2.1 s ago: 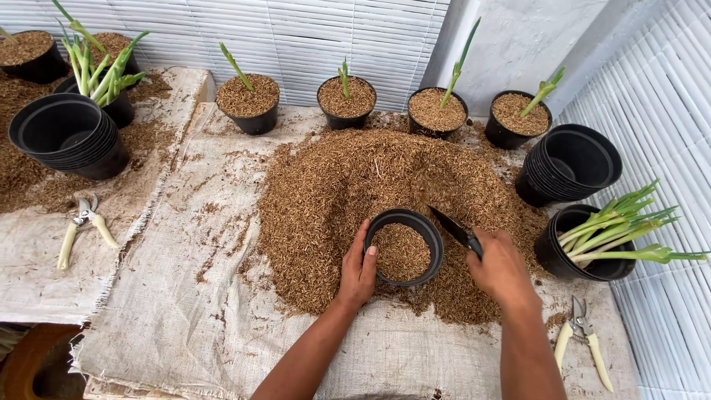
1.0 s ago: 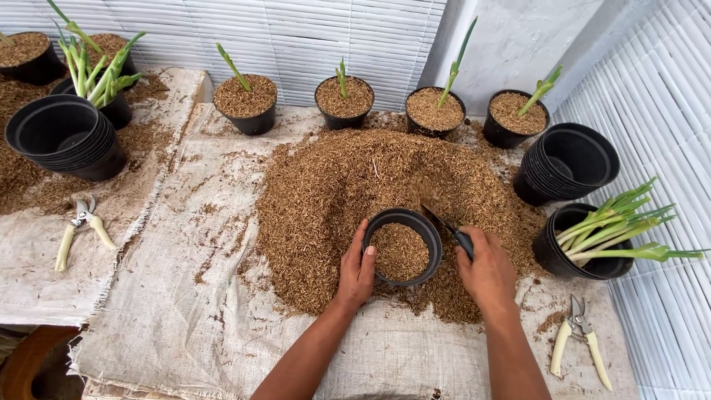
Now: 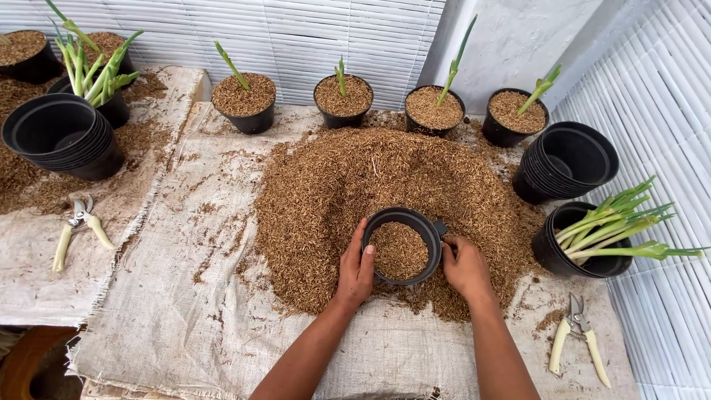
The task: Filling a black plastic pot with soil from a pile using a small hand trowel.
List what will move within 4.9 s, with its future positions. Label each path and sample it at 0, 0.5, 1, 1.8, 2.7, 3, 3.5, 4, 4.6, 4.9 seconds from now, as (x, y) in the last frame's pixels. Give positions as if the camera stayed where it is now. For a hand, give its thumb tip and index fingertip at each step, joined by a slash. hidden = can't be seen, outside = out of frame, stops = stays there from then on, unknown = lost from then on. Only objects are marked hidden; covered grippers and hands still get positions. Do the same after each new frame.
small black hand trowel: (443, 236) (445, 233) (453, 225) (437, 254) (436, 217) (424, 224) (431, 224) (418, 229) (422, 224) (425, 224)
right hand: (441, 254)/(443, 252) (441, 249)/(441, 245) (464, 240)/(462, 233) (464, 265)/(455, 260) (422, 232)/(422, 230) (418, 234)/(419, 249) (430, 234)/(431, 252) (420, 241)/(419, 255) (423, 231)/(423, 247) (425, 234)/(426, 253)

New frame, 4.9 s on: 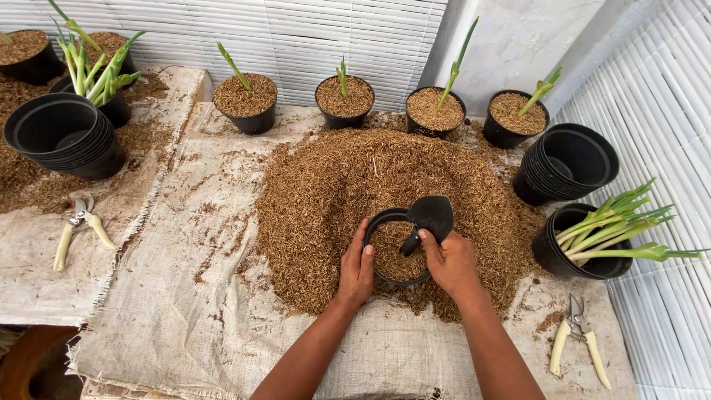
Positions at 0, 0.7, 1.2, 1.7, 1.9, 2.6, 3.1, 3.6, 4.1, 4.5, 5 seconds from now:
small black hand trowel: (425, 224) (417, 228) (424, 220) (432, 218) (429, 219) (489, 205) (458, 242) stops
right hand: (425, 234)/(426, 253) (419, 237)/(417, 249) (426, 231)/(426, 245) (429, 228)/(426, 243) (428, 229)/(425, 246) (489, 211)/(490, 231) (460, 238)/(475, 220) (410, 258)/(404, 259) (410, 261)/(412, 264) (408, 259)/(410, 262) (409, 254)/(411, 258)

